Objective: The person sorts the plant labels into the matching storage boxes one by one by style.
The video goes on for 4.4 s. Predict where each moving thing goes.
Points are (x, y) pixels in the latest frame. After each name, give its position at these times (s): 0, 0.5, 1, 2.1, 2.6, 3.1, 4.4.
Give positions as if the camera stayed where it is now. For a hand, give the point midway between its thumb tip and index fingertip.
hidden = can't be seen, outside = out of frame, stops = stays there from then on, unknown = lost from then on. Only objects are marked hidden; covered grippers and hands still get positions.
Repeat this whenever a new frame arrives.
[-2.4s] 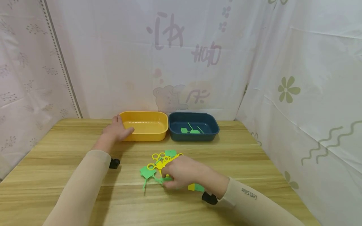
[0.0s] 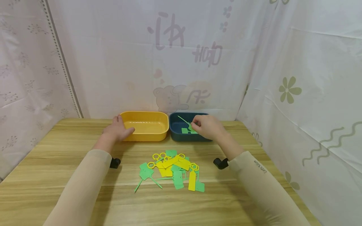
right hand: (198, 125) (204, 124) (202, 128) (187, 159) (184, 177) (185, 180) (183, 181)

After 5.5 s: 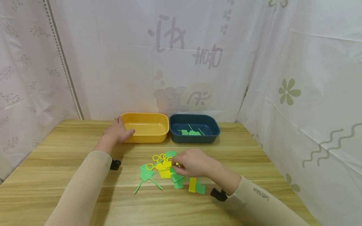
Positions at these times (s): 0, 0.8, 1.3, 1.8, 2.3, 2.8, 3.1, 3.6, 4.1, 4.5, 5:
green T-shaped plant label: (178, 165) (182, 153) (186, 141) (195, 130) (199, 124) (198, 133) (198, 133) hidden hidden hidden hidden
right hand: (181, 168) (185, 156) (194, 140) (203, 129) (207, 123) (209, 121) (207, 124) (192, 136) (175, 156) (167, 180) (168, 187)

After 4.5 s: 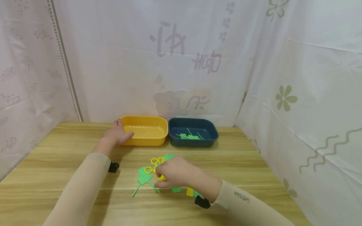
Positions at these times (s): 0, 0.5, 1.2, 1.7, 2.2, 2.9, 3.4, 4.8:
green T-shaped plant label: (144, 178) (145, 178) (143, 188) (145, 180) (147, 176) (152, 168) (157, 152) (193, 122)
right hand: (165, 183) (166, 190) (170, 186) (172, 183) (174, 175) (177, 164) (181, 151) (211, 127)

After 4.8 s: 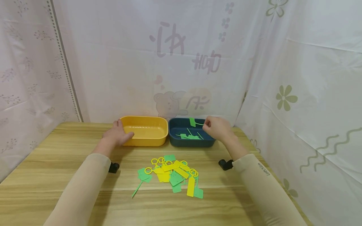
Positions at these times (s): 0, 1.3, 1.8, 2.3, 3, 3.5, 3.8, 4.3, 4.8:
green T-shaped plant label: (193, 122) (193, 137) (193, 137) hidden hidden hidden hidden hidden hidden
right hand: (211, 127) (209, 130) (202, 134) (196, 142) (185, 164) (181, 182) (181, 183) (179, 184) (179, 176)

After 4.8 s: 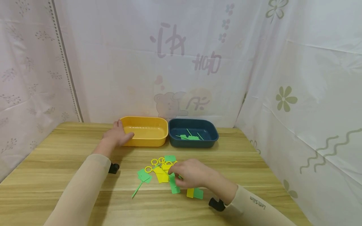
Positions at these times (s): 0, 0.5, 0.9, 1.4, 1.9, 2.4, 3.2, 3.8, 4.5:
green T-shaped plant label: (177, 177) (173, 171) (172, 169) (172, 164) (175, 152) (181, 137) (194, 126) (197, 123) (196, 129)
right hand: (179, 177) (179, 171) (179, 168) (180, 164) (183, 152) (189, 138) (201, 125) (205, 123) (196, 128)

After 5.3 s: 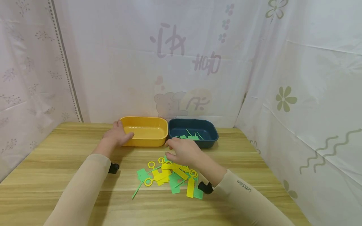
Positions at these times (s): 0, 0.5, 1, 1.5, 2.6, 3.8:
green T-shaped plant label: (144, 178) (144, 178) (144, 178) (136, 195) (141, 178) (161, 144)
yellow ring-top plant label: (162, 175) hidden hidden hidden hidden (168, 162)
right hand: (173, 152) (149, 181) (144, 191) (142, 198) (150, 176) (179, 139)

